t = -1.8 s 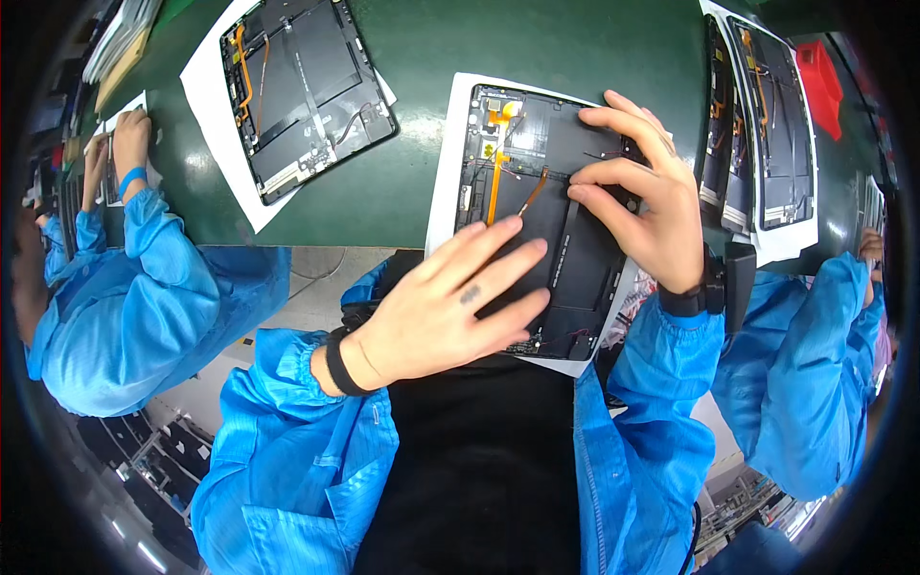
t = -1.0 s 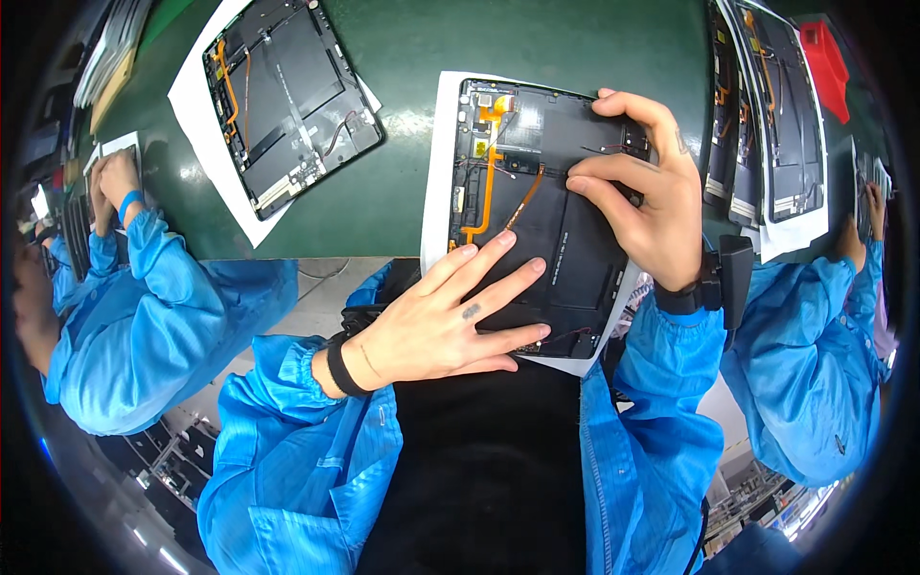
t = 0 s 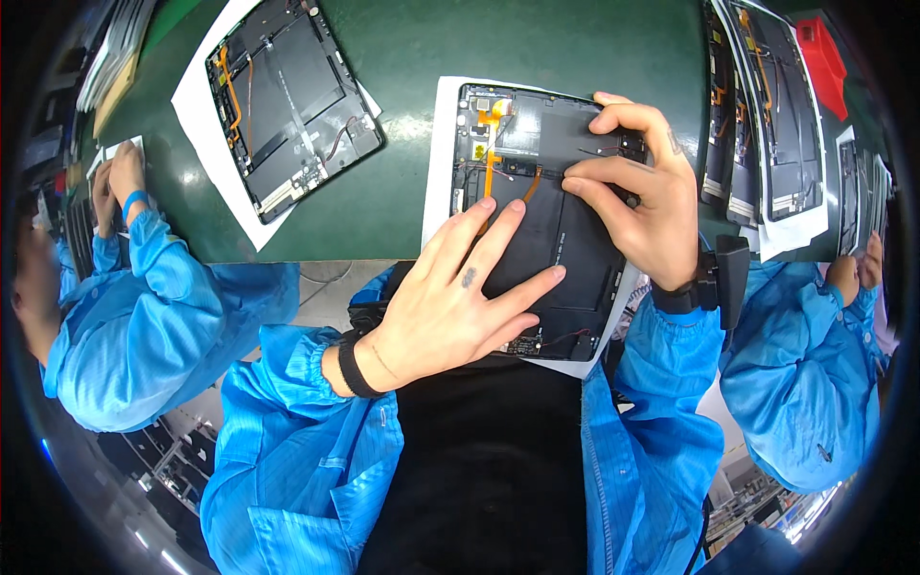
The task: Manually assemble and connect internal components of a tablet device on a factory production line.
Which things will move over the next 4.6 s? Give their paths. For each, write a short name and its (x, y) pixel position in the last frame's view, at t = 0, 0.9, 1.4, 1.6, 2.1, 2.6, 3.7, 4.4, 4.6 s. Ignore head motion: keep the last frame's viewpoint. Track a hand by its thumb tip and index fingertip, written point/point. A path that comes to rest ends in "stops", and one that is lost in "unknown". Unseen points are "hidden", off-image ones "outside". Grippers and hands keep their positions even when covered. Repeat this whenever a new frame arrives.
black tablet housing on a white sheet: (543, 220) (538, 223) (534, 228) (545, 229) (372, 102) (240, 124) stops
black tablet housing on a white sheet: (785, 115) (785, 115) (785, 115) (785, 115) (785, 115) (783, 106) (515, 203) (512, 194) (512, 194)
left hand: (523, 324)/(559, 278) (536, 272)/(559, 204) (399, 315)/(394, 300) (461, 320)/(471, 282) (278, 170)/(282, 149) (178, 210)/(177, 187) (481, 300)/(493, 242) (479, 265)/(513, 259) (485, 277)/(508, 275)
right hand: (577, 187)/(581, 173) (577, 185)/(574, 172) (558, 201)/(566, 134) (584, 186)/(590, 137) (768, 264)/(791, 234) (786, 244)/(788, 220) (548, 263)/(550, 235) (517, 272)/(507, 256) (501, 302)/(489, 281)

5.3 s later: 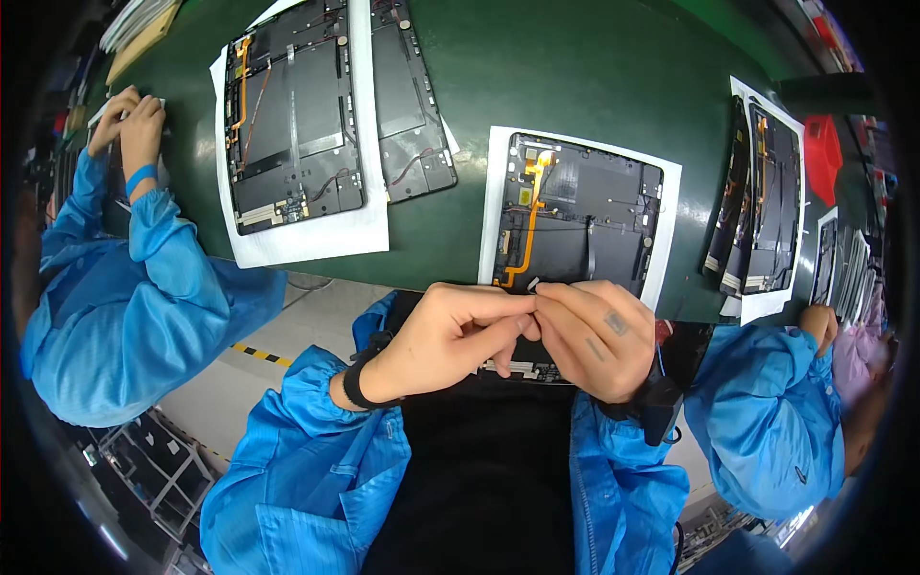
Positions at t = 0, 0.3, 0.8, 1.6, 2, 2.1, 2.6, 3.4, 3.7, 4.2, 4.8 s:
left hand: (517, 324)/(546, 305) (519, 323)/(550, 303) (501, 334)/(522, 324) (521, 325)/(525, 317) (513, 307)/(526, 279) (509, 306)/(524, 273) (509, 311)/(527, 276) (499, 311)/(534, 281) (500, 313)/(535, 280) (533, 304)/(566, 246) (548, 279)/(573, 221)
right hand: (546, 318)/(550, 299) (547, 309)/(552, 295) (637, 282)/(638, 276) (578, 323)/(575, 296) (554, 307)/(555, 285) (569, 286)/(571, 266) (586, 232)/(593, 222) unknown

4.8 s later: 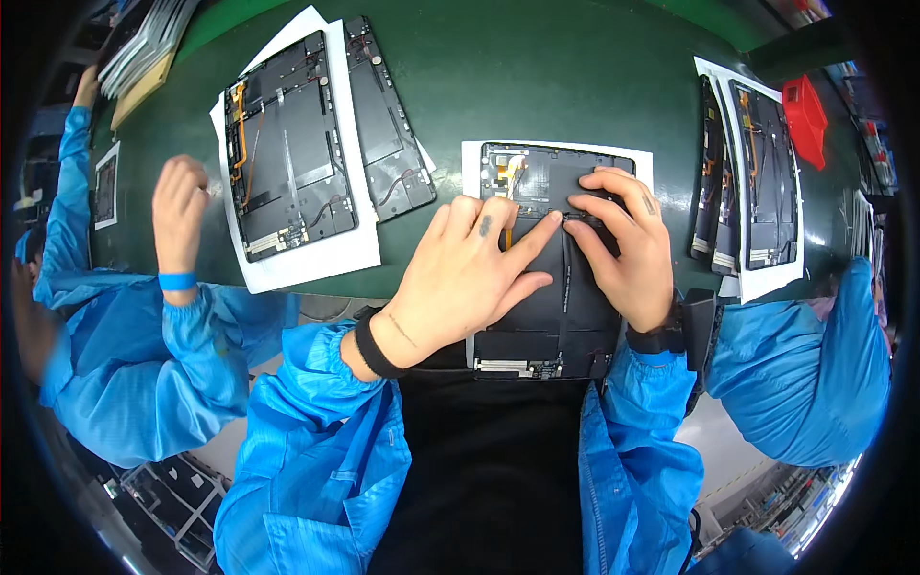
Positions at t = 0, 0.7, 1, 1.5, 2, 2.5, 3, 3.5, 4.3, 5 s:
left hand: (534, 280)/(550, 220) (560, 372)/(570, 359) (556, 379)/(574, 359) (552, 373)/(573, 358) (552, 374)/(577, 353) (516, 428)/(556, 431) (559, 393)/(575, 352) (517, 347)/(537, 252) (515, 387)/(573, 339) (516, 386)/(570, 343)
right hand: (579, 225)/(582, 204) (561, 380)/(571, 370) (570, 376)/(582, 354) (573, 363)/(587, 344) (594, 336)/(601, 333) (706, 343)/(707, 335) (604, 394)/(603, 379) (606, 254)/(612, 236) (588, 225)/(594, 213) (585, 222)/(593, 212)

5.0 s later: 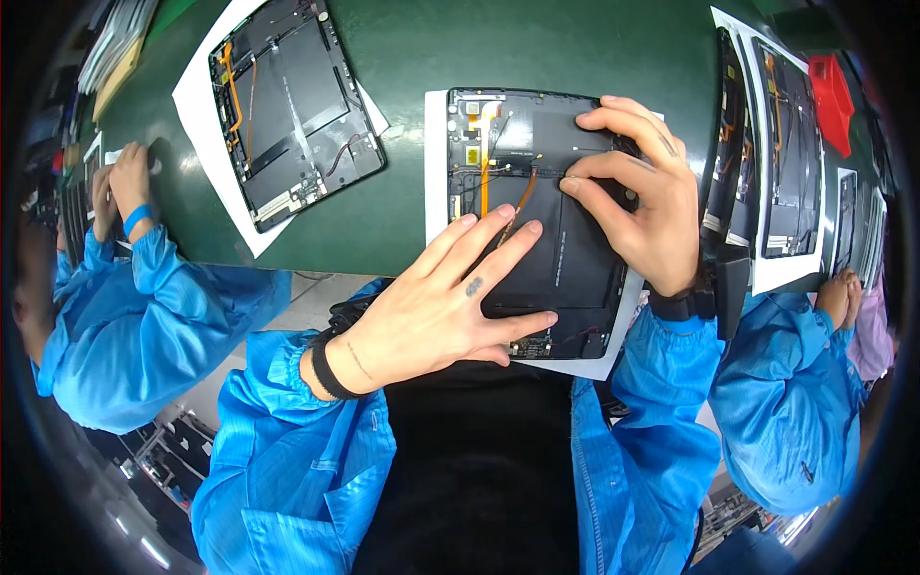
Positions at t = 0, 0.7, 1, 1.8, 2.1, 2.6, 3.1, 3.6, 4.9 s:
black tablet housing on a white sheet: (539, 221) (538, 223) (538, 223) (538, 224) (533, 203) (348, 89) (265, 103) (269, 113) (269, 113)
black tablet housing on a white sheet: (788, 147) (788, 147) (788, 147) (788, 147) (788, 147) (788, 147) (788, 147) (799, 165) (574, 239)
left hand: (494, 366)/(552, 324) (519, 327)/(555, 276) (528, 247)/(555, 189) (475, 301)/(487, 288) (480, 301)/(496, 287) (280, 209)/(264, 157) (204, 195)/(194, 171) (567, 311)/(596, 262) (494, 325)/(479, 319)
right hand: (575, 186)/(583, 175) (573, 181)/(582, 174) (574, 174)/(581, 153) (554, 310)/(574, 215) (550, 273)/(574, 192) (730, 291)/(739, 273) (754, 280)/(767, 256) (787, 273)/(786, 265) (578, 212)/(584, 201)

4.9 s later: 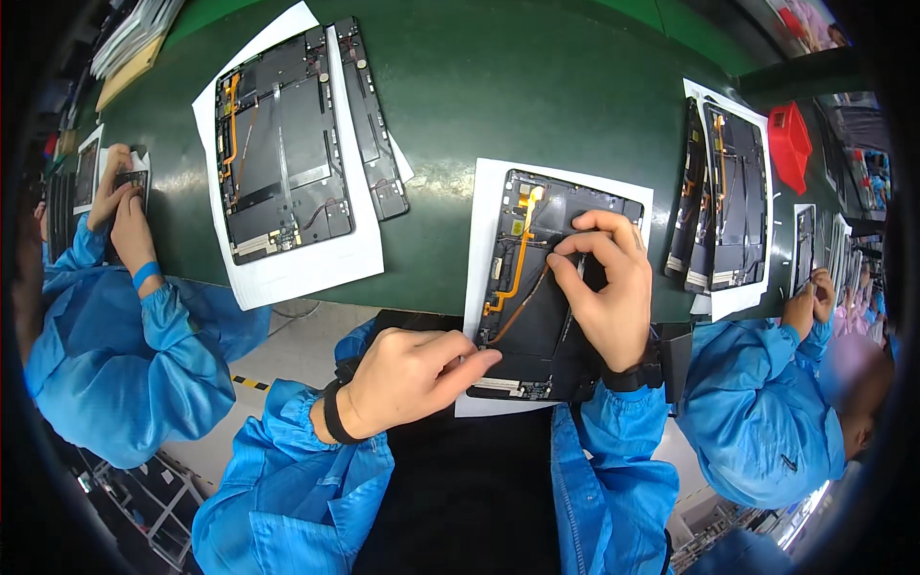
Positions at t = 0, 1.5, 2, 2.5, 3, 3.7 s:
left hand: (486, 362)/(472, 357) (527, 316)/(546, 329) (514, 348)/(531, 338) (514, 351)/(539, 331) (506, 352)/(534, 337) (523, 357)/(525, 351)
right hand: (559, 262)/(565, 252) (531, 353)/(530, 336) (532, 349)/(534, 331) (536, 343)/(543, 327) (574, 318)/(578, 314) (577, 366)/(583, 340)

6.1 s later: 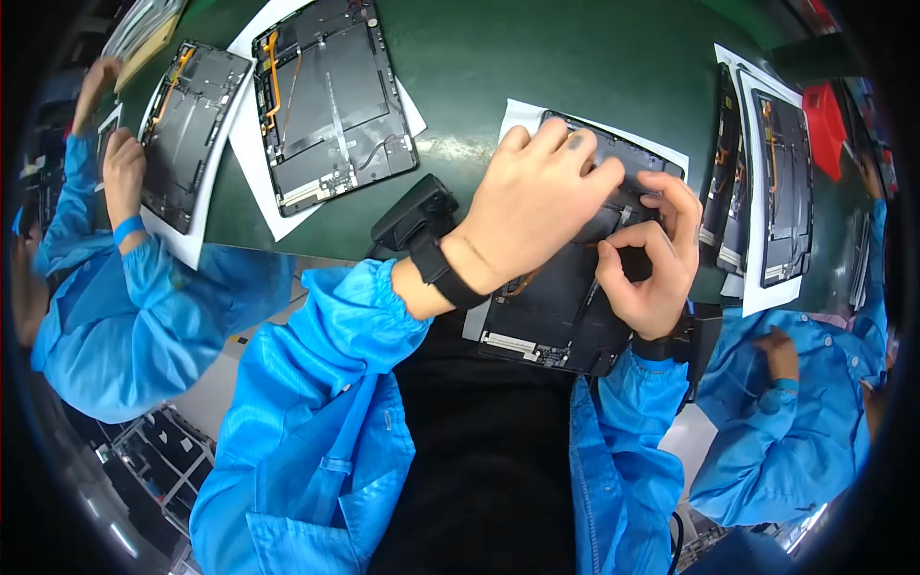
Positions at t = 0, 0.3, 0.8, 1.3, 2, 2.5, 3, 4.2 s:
black tablet housing on a white sheet: (578, 244) (579, 243) (579, 242) (586, 238) (590, 241) (585, 240) (583, 248) (595, 255)
left hand: (590, 181)/(586, 171) (588, 211)/(593, 192) (531, 221)/(543, 197) (534, 247)/(541, 214) (512, 263)/(519, 248) (477, 233)/(490, 215) (502, 306)/(541, 274) (539, 287)/(589, 248)
right hand: (609, 248)/(619, 243) (613, 249)/(622, 242) (607, 255)/(619, 248) (601, 261)/(616, 251) (603, 262)/(616, 252) (603, 226)/(614, 217) (601, 218)/(613, 209) (609, 227)/(619, 215)

